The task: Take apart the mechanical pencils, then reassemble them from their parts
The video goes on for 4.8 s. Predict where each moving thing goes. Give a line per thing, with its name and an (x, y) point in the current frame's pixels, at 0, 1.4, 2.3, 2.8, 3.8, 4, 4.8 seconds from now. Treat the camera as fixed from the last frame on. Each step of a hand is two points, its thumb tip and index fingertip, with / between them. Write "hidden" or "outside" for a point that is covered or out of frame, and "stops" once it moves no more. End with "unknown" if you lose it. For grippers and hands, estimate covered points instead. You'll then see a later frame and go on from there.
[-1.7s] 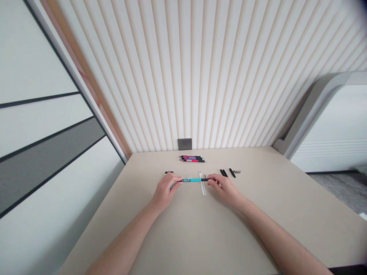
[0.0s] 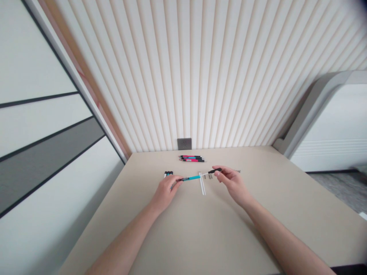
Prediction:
black pencil grip: (214, 171) (216, 170) (236, 164) (232, 170) (233, 172) stops
right hand: (216, 172)/(212, 169) (218, 171)/(215, 168) (233, 166)/(232, 162) (231, 172)/(229, 168) (234, 177)/(236, 177) stops

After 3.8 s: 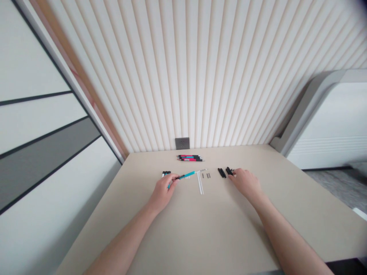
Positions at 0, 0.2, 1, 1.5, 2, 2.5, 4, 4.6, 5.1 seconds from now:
thin white inner tube: (198, 172) (198, 172) (198, 172) (198, 172) (197, 172) (198, 172) (201, 180) (201, 179) (202, 182)
small metal spring: (203, 170) (203, 170) (203, 171) (203, 170) (203, 170) (203, 171) (207, 179) (207, 179) hidden
right hand: (231, 176)/(233, 176) (230, 175)/(232, 175) (231, 174)/(231, 176) (233, 176)/(233, 178) (231, 179)/(231, 175) (230, 178)/(230, 175) (209, 178)/(209, 183) (209, 180)/(206, 179) (207, 182)/(205, 185)

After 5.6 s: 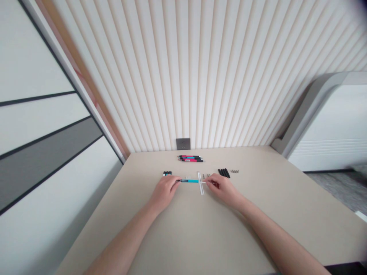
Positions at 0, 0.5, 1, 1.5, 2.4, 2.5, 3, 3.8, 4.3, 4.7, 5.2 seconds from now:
thin white inner tube: (202, 182) (203, 183) (203, 182) (202, 181) (203, 176) (206, 175) (210, 174) hidden hidden hidden hidden
right hand: (209, 183)/(204, 184) (207, 184)/(210, 188) (209, 181)/(206, 186) (209, 181)/(209, 188) (209, 177)/(209, 180) (211, 175)/(211, 178) (214, 171)/(212, 173) (222, 167)/(217, 167) (216, 174)/(217, 181) (216, 175)/(222, 184) (221, 175)/(224, 180)

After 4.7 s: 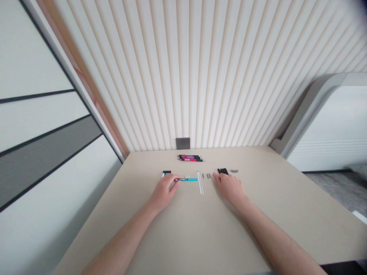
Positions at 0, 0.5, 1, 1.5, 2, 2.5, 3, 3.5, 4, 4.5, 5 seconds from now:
thin white inner tube: hidden hidden hidden hidden hidden hidden hidden (208, 188) (202, 185) (199, 179) (199, 179)
right hand: (215, 174)/(221, 183) (220, 175)/(224, 179) (217, 175)/(219, 179) (215, 173)/(215, 175) (215, 176)/(211, 175) (214, 177)/(210, 176) (214, 175)/(211, 164) (210, 182)/(202, 177) (205, 186)/(200, 184) (202, 186)/(197, 180) (197, 192)/(195, 191)

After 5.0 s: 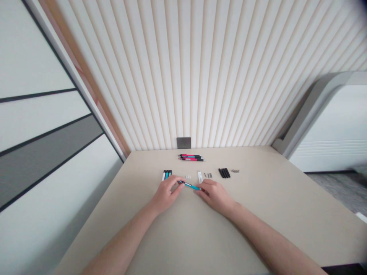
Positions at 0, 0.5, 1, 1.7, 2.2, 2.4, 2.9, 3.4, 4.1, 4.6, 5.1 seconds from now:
teal pencil barrel: (190, 186) (188, 188) (170, 174) (162, 174) (160, 174) (159, 175) (160, 180) (161, 182) (162, 177) stops
left hand: (183, 185)/(185, 182) (183, 183)/(183, 176) (165, 169)/(166, 166) (161, 173)/(164, 171) (159, 171)/(160, 174) (158, 172)/(158, 174) (159, 177)/(160, 178) (162, 176)/(162, 176) (166, 176)/(166, 173) stops
right hand: (198, 191)/(196, 190) (192, 197)/(197, 198) (195, 196)/(195, 197) (196, 197)/(191, 197) (196, 197)/(192, 197) (196, 197)/(193, 197) (195, 193)/(192, 193) (195, 193)/(193, 191) (196, 178)/(196, 179) (194, 176)/(195, 178) (200, 167)/(198, 167)

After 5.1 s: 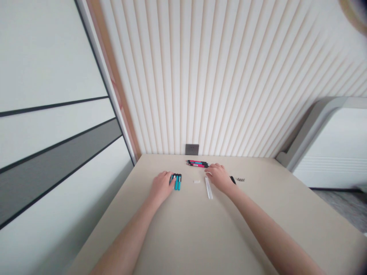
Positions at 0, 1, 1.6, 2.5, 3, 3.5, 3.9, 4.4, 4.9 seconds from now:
pink and black mechanical pencil: (200, 166) (200, 167) (201, 183) (202, 186) (201, 186) (201, 183) stops
left hand: (174, 179)/(174, 178) (174, 176)/(176, 175) (189, 188)/(190, 185) (189, 187)/(191, 186) (190, 188)/(190, 187) (188, 185)/(190, 183) stops
right hand: (207, 173)/(205, 173) (210, 169)/(209, 169) (215, 184)/(213, 183) (215, 186)/(213, 188) (213, 187)/(212, 190) (214, 187)/(211, 183) (215, 186)/(214, 186) (216, 184)/(214, 186) (215, 186)/(212, 182)

